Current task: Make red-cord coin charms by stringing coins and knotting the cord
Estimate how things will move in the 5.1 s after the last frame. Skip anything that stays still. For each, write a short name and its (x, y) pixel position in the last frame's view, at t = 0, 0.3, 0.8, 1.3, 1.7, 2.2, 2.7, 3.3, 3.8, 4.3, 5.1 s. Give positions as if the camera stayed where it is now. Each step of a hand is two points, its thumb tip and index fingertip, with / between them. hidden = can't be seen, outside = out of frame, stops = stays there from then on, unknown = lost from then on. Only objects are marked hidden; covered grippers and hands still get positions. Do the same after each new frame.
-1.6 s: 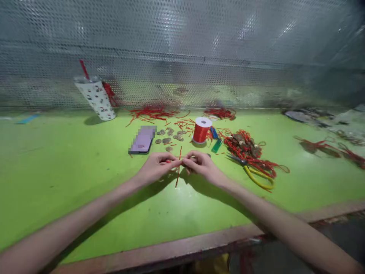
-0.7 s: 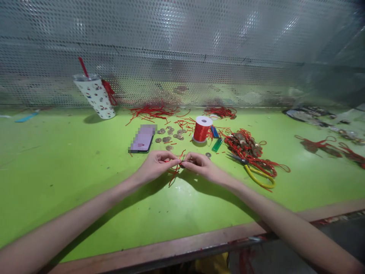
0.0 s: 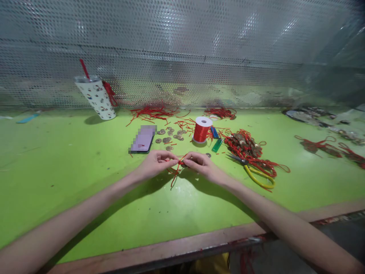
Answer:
red-cord coin charm: (181, 163) (182, 163) (185, 165) (185, 159) (182, 160) (185, 159) (185, 159) (185, 163) (186, 167) stops
left hand: (182, 162)/(179, 165) (182, 160)/(179, 164) (180, 167)/(181, 166) (175, 159)/(176, 154) (182, 159)/(181, 164) (183, 159)/(180, 163) (182, 160)/(182, 163) (187, 168)/(187, 172) (191, 173)/(186, 175) (190, 176)/(183, 178) (186, 166)/(180, 173)
right hand: (182, 160)/(184, 167) (183, 158)/(187, 168) (185, 159)/(186, 173) (185, 160)/(188, 164) (182, 160)/(186, 165) (185, 155)/(187, 162) (186, 155)/(188, 162) (183, 160)/(183, 165) (184, 159)/(183, 163) (183, 158)/(182, 162) (188, 151)/(181, 162)

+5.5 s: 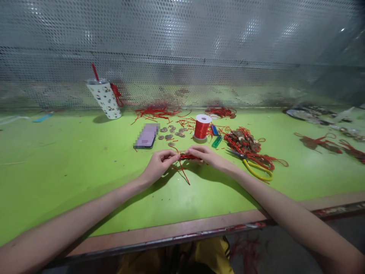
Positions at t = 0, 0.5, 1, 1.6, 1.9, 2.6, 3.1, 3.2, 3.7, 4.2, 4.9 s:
red-cord coin charm: (185, 157) (184, 159) (181, 163) (181, 160) stops
left hand: (183, 155)/(179, 162) (176, 166)/(181, 164) (182, 187)/(182, 188) (186, 187)/(188, 169) (186, 195)/(188, 168) (178, 173)/(185, 165) (173, 175)/(177, 176) (172, 176)/(179, 177) (175, 175)/(184, 174) unknown
right hand: (187, 149)/(188, 159) (189, 156)/(184, 157) (179, 154)/(178, 155) (178, 152)/(177, 152) (186, 138)/(183, 139) (206, 151)/(209, 150) (207, 151)/(210, 149) (206, 151)/(209, 149) (191, 167)/(182, 169) stops

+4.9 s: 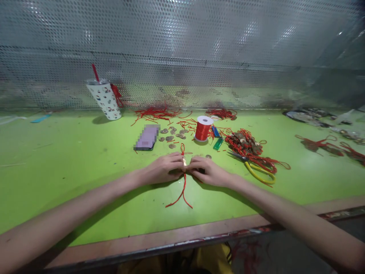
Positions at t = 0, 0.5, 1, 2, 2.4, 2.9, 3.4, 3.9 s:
left hand: (184, 171)/(185, 174) (184, 174)/(187, 176) (184, 174)/(186, 178) (184, 192)/(192, 194) (181, 205)/(190, 206) (194, 179)/(197, 180) (189, 171)/(187, 170) (189, 171)/(187, 174)
right hand: (190, 170)/(183, 174) (190, 171)/(184, 175) (190, 172)/(183, 175) (189, 172)/(180, 174) (189, 171)/(180, 173) (190, 173)/(188, 177) (189, 170)/(186, 174) (188, 163)/(188, 167)

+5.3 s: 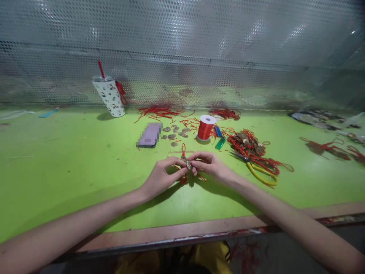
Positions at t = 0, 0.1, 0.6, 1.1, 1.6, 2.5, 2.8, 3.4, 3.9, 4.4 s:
left hand: (189, 168)/(189, 171) (189, 168)/(189, 171) (189, 168)/(189, 169) (188, 169)/(189, 170) (190, 171)/(188, 162) (183, 178)/(188, 178) (185, 178)/(187, 178) (185, 175)/(188, 175) (185, 186)/(186, 187) (185, 187)/(186, 188)
right hand: (191, 164)/(188, 161) (191, 165)/(188, 162) (193, 161)/(190, 160) (188, 167)/(189, 167) (188, 165)/(189, 169) (193, 168)/(192, 172) (187, 175)/(188, 178) (185, 192)/(187, 197) (189, 167)/(193, 175) (187, 175)/(194, 185)

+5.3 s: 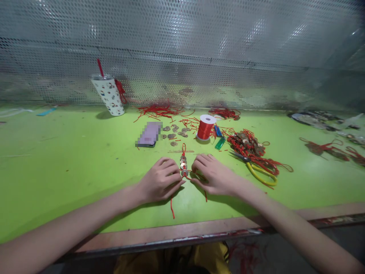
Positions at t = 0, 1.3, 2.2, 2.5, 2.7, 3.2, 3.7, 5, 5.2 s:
left hand: (184, 180)/(180, 183) (192, 181)/(183, 179) (185, 173)/(186, 172) (185, 173)/(185, 174) (184, 173)/(185, 174) (186, 176)/(186, 178) (186, 176)/(185, 178) (191, 182)/(189, 183) (190, 179)/(190, 172)
right hand: (191, 180)/(195, 176) (188, 167)/(190, 171) (186, 170)/(189, 169) (188, 171)/(189, 174) (190, 177)/(190, 179) (187, 177)/(192, 173) (188, 175)/(189, 178) (192, 167)/(192, 168) (191, 167)/(192, 168)

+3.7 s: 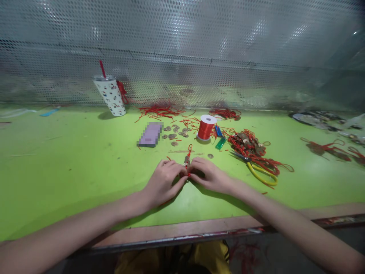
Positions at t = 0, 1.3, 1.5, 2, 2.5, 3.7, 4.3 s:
left hand: (187, 176)/(186, 178) (191, 181)/(190, 183) (190, 179)/(190, 172) (191, 183)/(190, 168) (187, 181)/(183, 176) (182, 169)/(181, 172) (184, 171)/(185, 172)
right hand: (188, 175)/(189, 177) (192, 167)/(193, 168) (192, 167)/(192, 168) (193, 164)/(194, 165) (193, 161)/(194, 153) (183, 185)/(189, 188) (188, 175)/(189, 178)

